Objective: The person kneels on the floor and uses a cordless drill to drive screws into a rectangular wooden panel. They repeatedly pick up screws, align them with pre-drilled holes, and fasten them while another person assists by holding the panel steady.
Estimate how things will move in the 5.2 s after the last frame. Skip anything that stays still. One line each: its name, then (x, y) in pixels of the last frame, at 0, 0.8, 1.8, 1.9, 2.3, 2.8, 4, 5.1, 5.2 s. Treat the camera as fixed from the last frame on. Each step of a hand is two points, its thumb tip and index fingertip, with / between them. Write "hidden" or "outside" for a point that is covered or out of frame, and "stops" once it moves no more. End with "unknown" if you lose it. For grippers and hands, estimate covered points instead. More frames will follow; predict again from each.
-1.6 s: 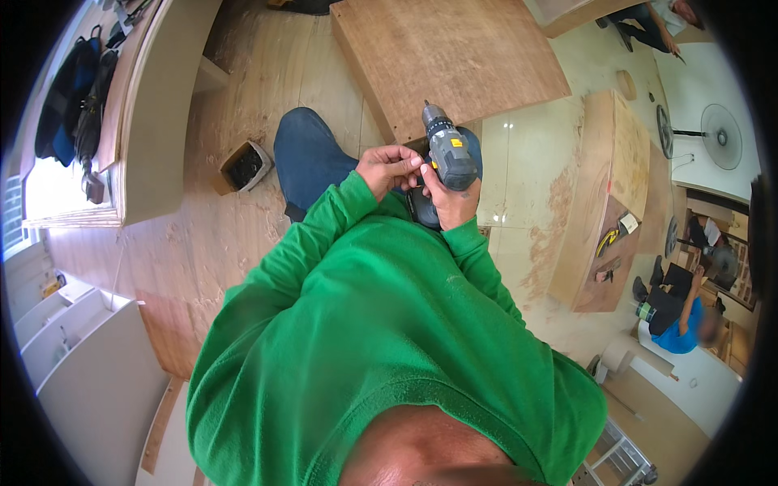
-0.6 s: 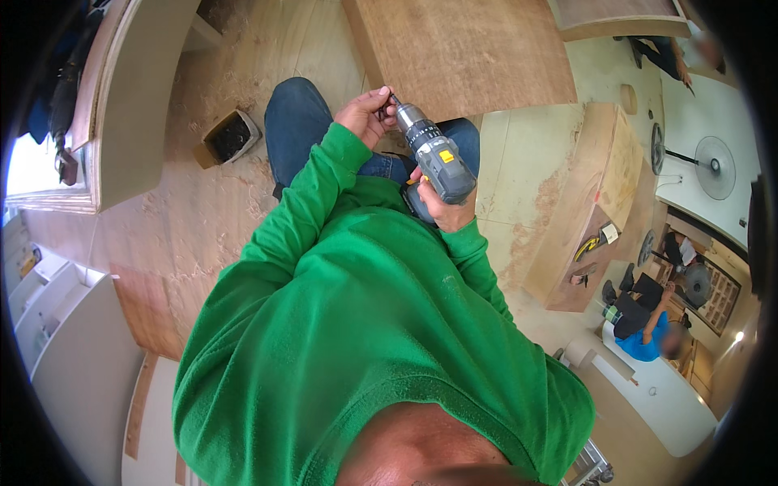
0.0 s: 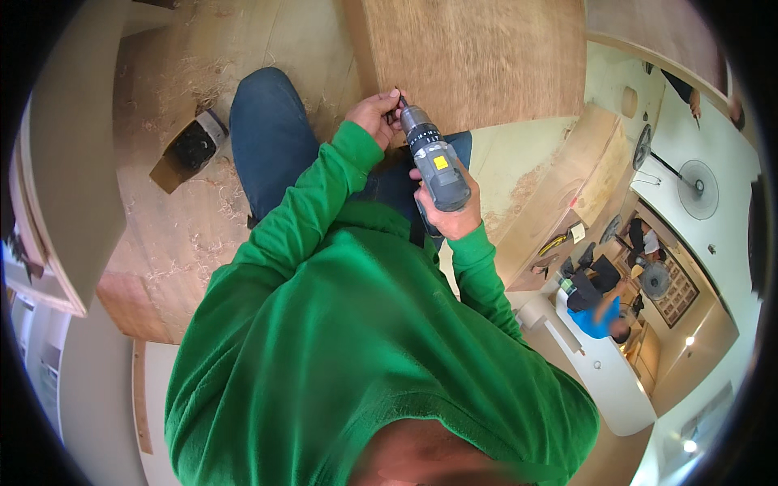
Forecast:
grey and yellow cordless drill: (436, 168) (432, 136) (438, 128) (439, 128) (445, 126) (444, 128) (441, 139) (456, 114) (451, 96)
small black screw: (399, 91) (391, 94) (386, 76) (387, 77) (386, 76) (387, 77) (390, 84) (384, 71) (384, 70)
left hand: (393, 91)/(401, 96) (385, 89)/(393, 90) (375, 91)/(382, 92) (370, 94)/(377, 91) (388, 105)/(377, 83) (391, 110)/(381, 88) (390, 115)/(382, 93) (368, 43)/(370, 50) (366, 23)/(373, 32)
right hand: (417, 189)/(428, 165) (421, 160)/(428, 134) (423, 154)/(428, 135) (424, 152)/(428, 132) (431, 149)/(432, 126) (429, 157)/(432, 123) (429, 151)/(439, 131) (437, 135)/(435, 114) (432, 120)/(433, 104)

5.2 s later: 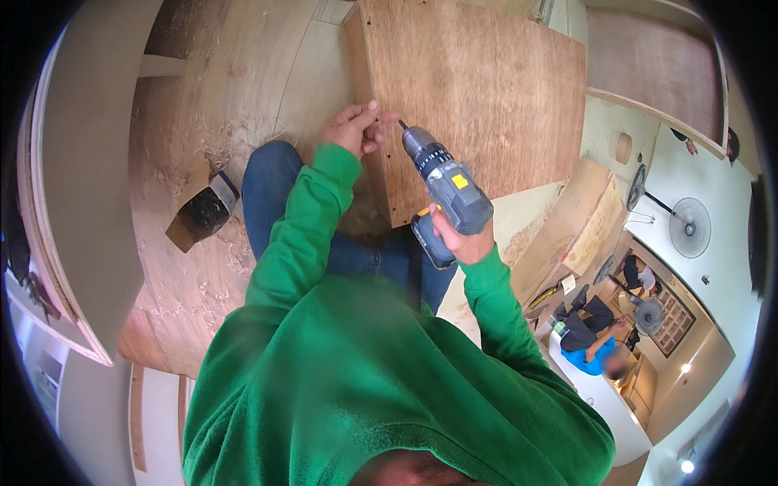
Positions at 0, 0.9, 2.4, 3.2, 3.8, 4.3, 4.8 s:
grey and yellow cordless drill: (450, 190) (434, 136) (436, 126) (442, 120) (455, 136) (443, 128) (434, 122)
small black screw: hidden (379, 85) (391, 90) (375, 72) (372, 71) (367, 64) (378, 73)
left hand: (374, 105)/(380, 114) (365, 69)/(373, 75) (378, 84)/(391, 85) (387, 118)/(374, 93) (389, 128)/(377, 102) (390, 127)/(378, 103) (392, 115)/(370, 90)
right hand: (431, 213)/(433, 197) (417, 164)/(421, 144) (425, 154)/(427, 136) (433, 147)/(429, 125) (444, 156)/(453, 126) (438, 134)/(446, 122) (449, 141)/(443, 107)

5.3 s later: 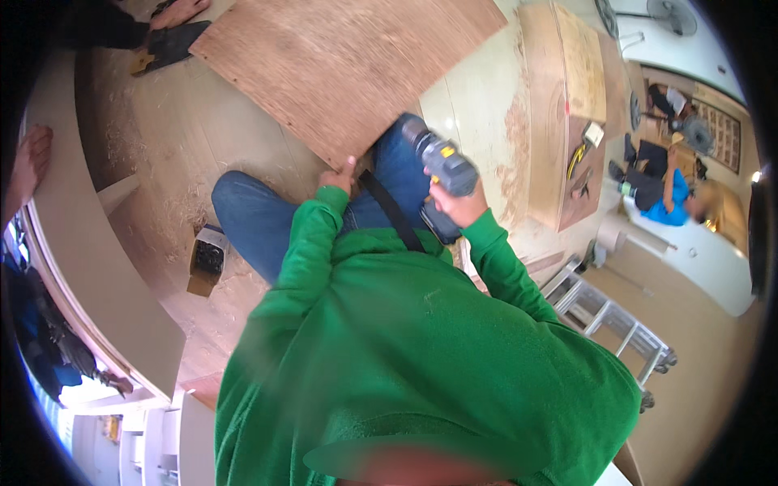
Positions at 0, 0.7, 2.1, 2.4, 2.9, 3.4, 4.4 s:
grey and yellow cordless drill: (444, 168) (486, 178) (497, 39) (490, 79) (477, 144) (481, 131) (463, 154)
rectangular plywood box panel: (346, 55) (338, 59) (341, 30) (345, 30) (365, 18) (368, 15) (374, 11)
left hand: (352, 157)/(349, 175) (257, 157)/(268, 170) (245, 174)/(261, 178) (226, 148)/(237, 157) (256, 55)/(258, 65) (391, 79)/(365, 86) (188, 279)/(189, 276)
right hand: (430, 187)/(430, 174) (473, 185)/(470, 174) (491, 51)/(494, 48) (483, 86)/(488, 87) (465, 143)/(467, 140) (468, 132)/(471, 128) (452, 168)/(450, 157)

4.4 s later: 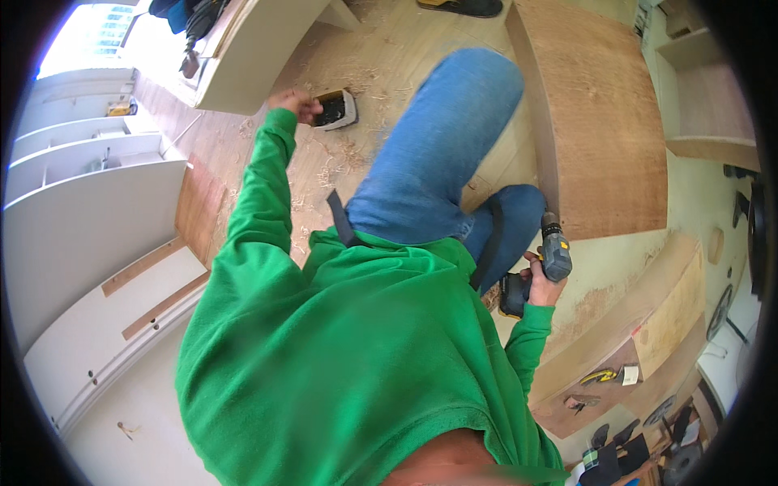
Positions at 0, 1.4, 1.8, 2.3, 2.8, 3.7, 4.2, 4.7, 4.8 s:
grey and yellow cordless drill: (551, 258) (520, 240) (519, 234) (514, 231) (527, 241) (525, 248) (550, 232) (565, 191) (564, 182)
handful of black screws: hidden hidden hidden hidden hidden (343, 80) (466, 38) (493, 109) (492, 107)
left hand: (309, 97)/(312, 96) (327, 114)/(320, 115) (336, 106)/(328, 107) (343, 95)/(335, 94) (326, 108)/(324, 111) (343, 71)/(345, 71) (481, 35)/(479, 45) (516, 116)/(515, 115) (516, 116)/(513, 114)
right hand: (535, 258)/(541, 250) (503, 250)/(516, 244) (507, 242)/(517, 239) (503, 242)/(517, 240) (512, 248)/(520, 245) (508, 255)/(515, 249) (529, 227)/(539, 222) (545, 185)/(553, 177) (543, 176)/(552, 166)

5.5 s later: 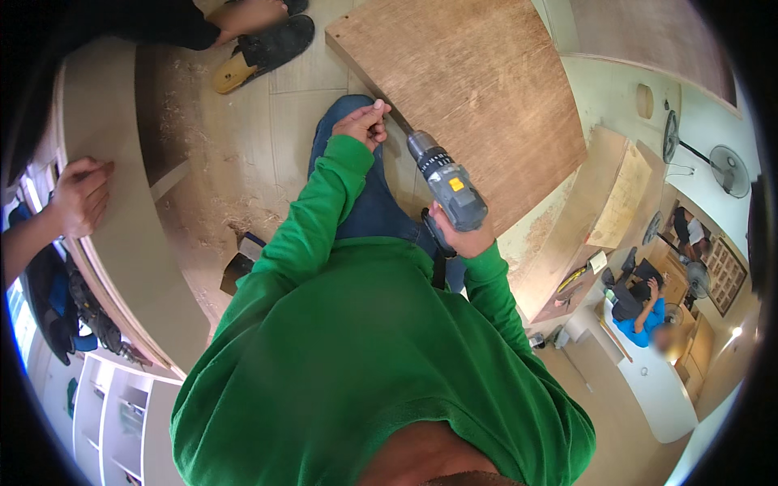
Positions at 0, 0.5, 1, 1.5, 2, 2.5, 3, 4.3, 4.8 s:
grey and yellow cordless drill: (449, 188) (446, 169) (442, 162) (440, 143) (444, 136) (445, 137) (449, 131) (442, 140) (440, 141)
left hand: (380, 102)/(387, 108) (382, 98)/(392, 108) (389, 100)/(400, 111) (393, 104)/(407, 105) (394, 104)/(406, 103) (393, 105)/(406, 105) (391, 106)/(401, 106) (402, 125)/(402, 118) (400, 139)/(402, 118)
right hand: (432, 210)/(438, 187) (427, 194)/(432, 180) (429, 187)/(435, 166) (431, 170)/(435, 148) (434, 163)/(438, 146) (436, 162)/(439, 148) (440, 157)/(441, 140) (437, 164)/(441, 138) (430, 163)/(440, 139)

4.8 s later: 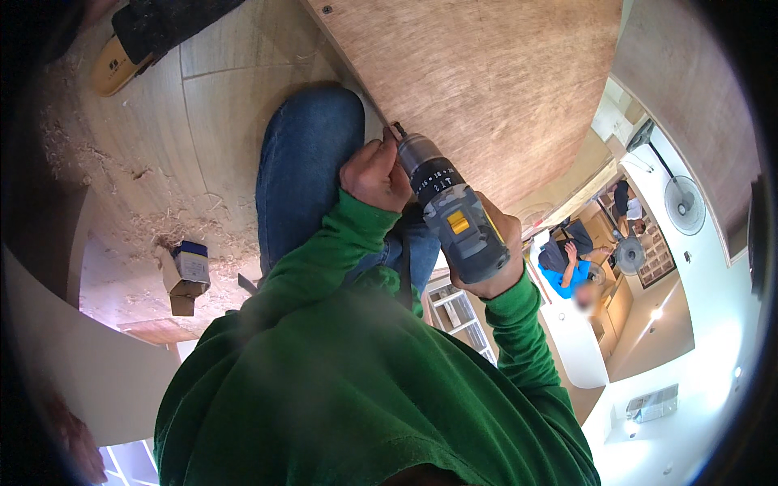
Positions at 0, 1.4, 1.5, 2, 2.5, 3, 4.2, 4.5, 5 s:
grey and yellow cordless drill: (455, 216) (514, 241) (539, 220) (564, 190) (514, 220) (457, 277) (421, 311) (416, 310) (413, 324)
rectangular plywood box panel: (489, 79) (488, 75) (489, 76) (514, 135) (484, 210) (457, 354) stops
left hand: (388, 165)/(395, 132) (363, 15)/(338, 9) (360, 15)/(333, 13) outside/(302, 8) (356, 97)/(352, 101) (371, 241)/(371, 250) (392, 319)/(395, 311) (384, 313)/(381, 306) (405, 259)/(403, 247)
right hand: (437, 250)/(455, 212) (509, 235)/(509, 233) (536, 214)/(533, 216) (561, 185)/(557, 183) (509, 214)/(508, 217) (444, 278)/(449, 271) (396, 319)/(403, 312) (395, 318)/(400, 309) (395, 330)/(411, 321)

